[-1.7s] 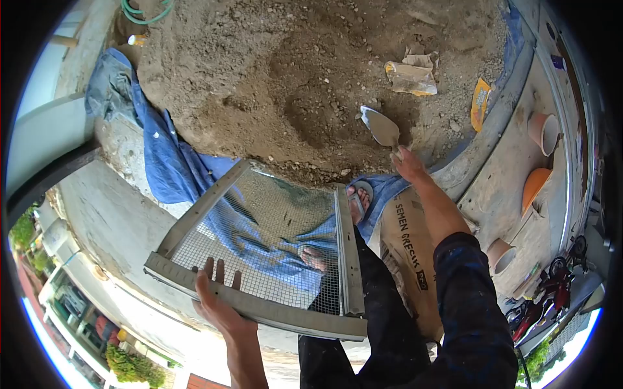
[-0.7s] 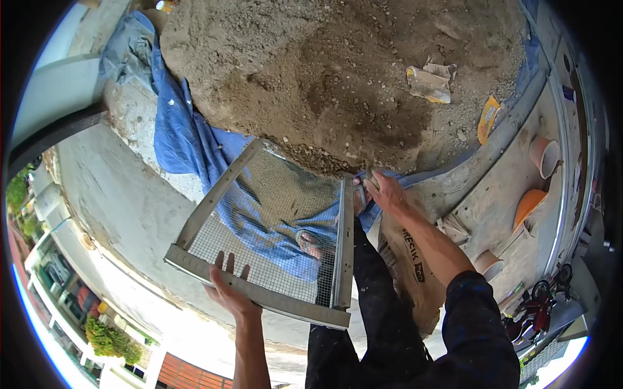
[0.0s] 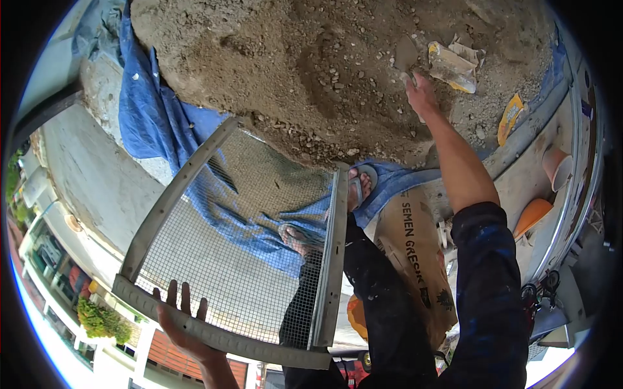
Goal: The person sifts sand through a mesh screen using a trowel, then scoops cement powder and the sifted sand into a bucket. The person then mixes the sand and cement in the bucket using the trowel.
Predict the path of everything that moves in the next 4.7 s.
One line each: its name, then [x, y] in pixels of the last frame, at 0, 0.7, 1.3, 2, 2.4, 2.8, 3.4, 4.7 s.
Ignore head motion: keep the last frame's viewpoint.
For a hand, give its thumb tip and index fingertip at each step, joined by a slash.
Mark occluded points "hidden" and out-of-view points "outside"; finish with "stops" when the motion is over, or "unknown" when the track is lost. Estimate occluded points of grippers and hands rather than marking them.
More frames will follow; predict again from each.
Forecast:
metal-framed mesh sieve: [248, 243] [229, 258] [235, 238] [233, 250] [233, 243] [230, 246] [237, 243] [223, 260]
pointed steel trowel: [406, 58] [285, 215] [389, 27] [266, 241] [425, 33] [377, 38] [389, 94] [332, 178]
right hand: [403, 72]/[413, 68] [338, 258]/[349, 246] [394, 43]/[401, 41] [316, 280]/[324, 266] [432, 63]/[436, 63] [381, 55]/[385, 54] [412, 141]/[419, 137] [371, 235]/[380, 217]

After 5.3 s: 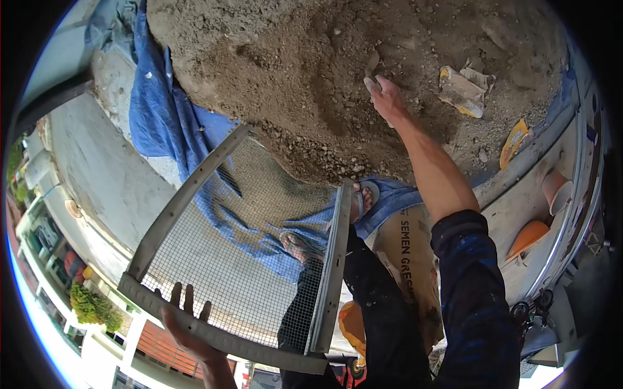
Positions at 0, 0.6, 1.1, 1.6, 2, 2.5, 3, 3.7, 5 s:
metal-framed mesh sieve: [248, 248] [241, 258] [238, 255] [215, 278] [219, 262] [217, 263] [227, 269] [231, 258] [225, 268]
pointed steel trowel: [372, 62] [323, 240] [396, 42] [292, 214] [436, 53] [372, 87] [369, 178] [377, 72] [373, 103]
left hand: [175, 310]/[155, 292] [159, 305]/[157, 288] [159, 305]/[160, 288] [159, 300]/[159, 284] [150, 303]/[154, 284] [148, 294]/[152, 277] [159, 300]/[165, 288] [169, 308]/[172, 299] [170, 307]/[175, 297]
right hand: [367, 77]/[376, 74] [373, 292]/[384, 277] [400, 52]/[411, 47] [345, 260]/[355, 245] [446, 86]/[449, 84] [384, 113]/[390, 106] [403, 251]/[415, 233] [381, 95]/[381, 94] [382, 125]/[381, 133]

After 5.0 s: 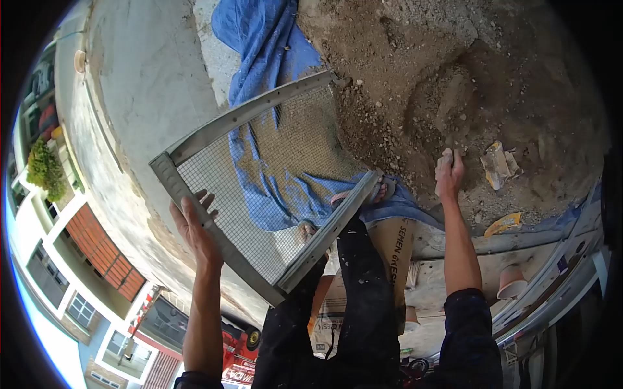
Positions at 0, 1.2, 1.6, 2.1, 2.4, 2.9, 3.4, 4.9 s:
metal-framed mesh sieve: [271, 183] [279, 181] [294, 183] [295, 177] [291, 183] [291, 178] [291, 181] [280, 191]
pointed steel trowel: [451, 131] [441, 138] [451, 181] [427, 121] [394, 167] [479, 152] [428, 128] [436, 105]
left hand: [182, 197]/[184, 187] [193, 197]/[192, 184] [196, 197]/[188, 185] [198, 196]/[194, 183] [197, 195]/[188, 182] [196, 196]/[195, 181] [202, 194]/[194, 178] [198, 197]/[194, 179]
right hand: [448, 149]/[442, 153] [435, 162]/[438, 162] [440, 223]/[445, 221] [426, 134]/[421, 134] [395, 210]/[404, 206] [471, 172]/[476, 172] [432, 151]/[425, 147] [432, 120]/[431, 124]

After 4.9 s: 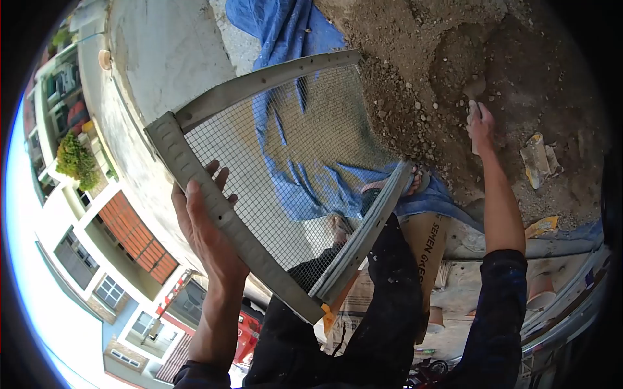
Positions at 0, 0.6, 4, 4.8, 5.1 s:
metal-framed mesh sieve: [287, 175] [339, 169] [401, 116] [443, 147] [449, 150]
pointed steel trowel: [473, 88] [446, 224] hidden [528, 290] [522, 299]
left hand: [189, 181]/[195, 163] [222, 184]/[195, 162] [264, 109]/[254, 96] [211, 99]/[211, 87] [342, 72]/[339, 48]
right hand: [470, 104]/[469, 108] [438, 252]/[452, 236] [482, 300]/[524, 314] [462, 297]/[534, 321] [471, 290]/[546, 316]

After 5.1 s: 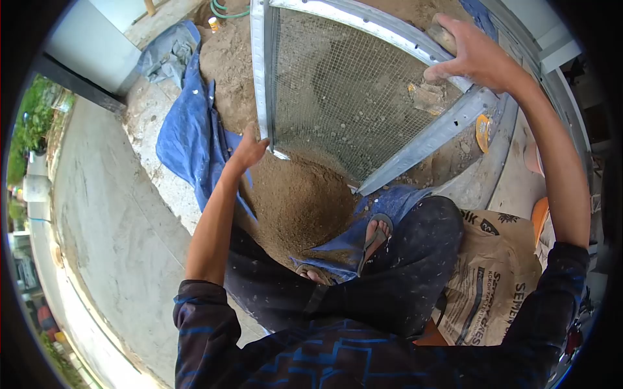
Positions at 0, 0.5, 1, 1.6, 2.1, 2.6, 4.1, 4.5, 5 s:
metal-framed mesh sieve: [355, 92] [353, 114] stops
pointed steel trowel: [428, 24] [478, 21] [579, 148] [523, 367] [511, 332] [546, 321] hidden hidden hidden
cement-stained orange bucket with wire handle: hidden [523, 298] [523, 298] [523, 298] [525, 299] [549, 297] [387, 271] [400, 269] [404, 272]
left hand: [266, 139]/[255, 124] [234, 186]/[226, 174] [310, 306]/[309, 289] [507, 383]/[481, 383] [521, 354]/[508, 356] [536, 339]/[528, 331] [385, 302]/[390, 294] [398, 301]/[390, 292] [401, 304]/[389, 300]
right hand: [436, 71]/[443, 13] [488, 61]/[483, 63] [580, 199]/[571, 197] [517, 368]/[514, 372] [513, 311]/[507, 316] [538, 322]/[536, 322] [459, 272]/[453, 264] [448, 280]/[446, 269] [459, 288]/[457, 276]

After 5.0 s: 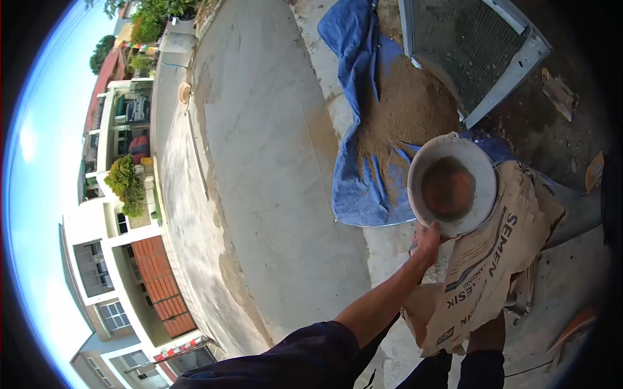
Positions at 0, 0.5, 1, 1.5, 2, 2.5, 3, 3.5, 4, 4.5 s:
pointed steel trowel: hidden hidden [517, 279] [552, 338] [512, 364] [507, 299] [505, 264] [501, 236] [496, 214] [514, 276]
cement-stained orange bucket with wire handle: [452, 187] [426, 197] hidden outside [519, 355] [489, 361] [445, 357] [447, 353] [456, 354] [477, 356]
left hand: [435, 219]/[430, 211] [399, 237]/[394, 219] [317, 343]/[319, 315] outside/[403, 387] [469, 352]/[476, 330] [444, 342]/[456, 322] [416, 346]/[436, 328] [418, 340]/[423, 325] [424, 344]/[438, 324] [440, 344]/[451, 321]
right hand: [486, 266]/[493, 255] [485, 276]/[493, 263] [504, 309]/[497, 318] [537, 382]/[534, 378] outside [492, 324]/[485, 327] [490, 238]/[489, 234] [491, 233]/[493, 224] [484, 249]/[488, 232] [508, 311]/[503, 317]

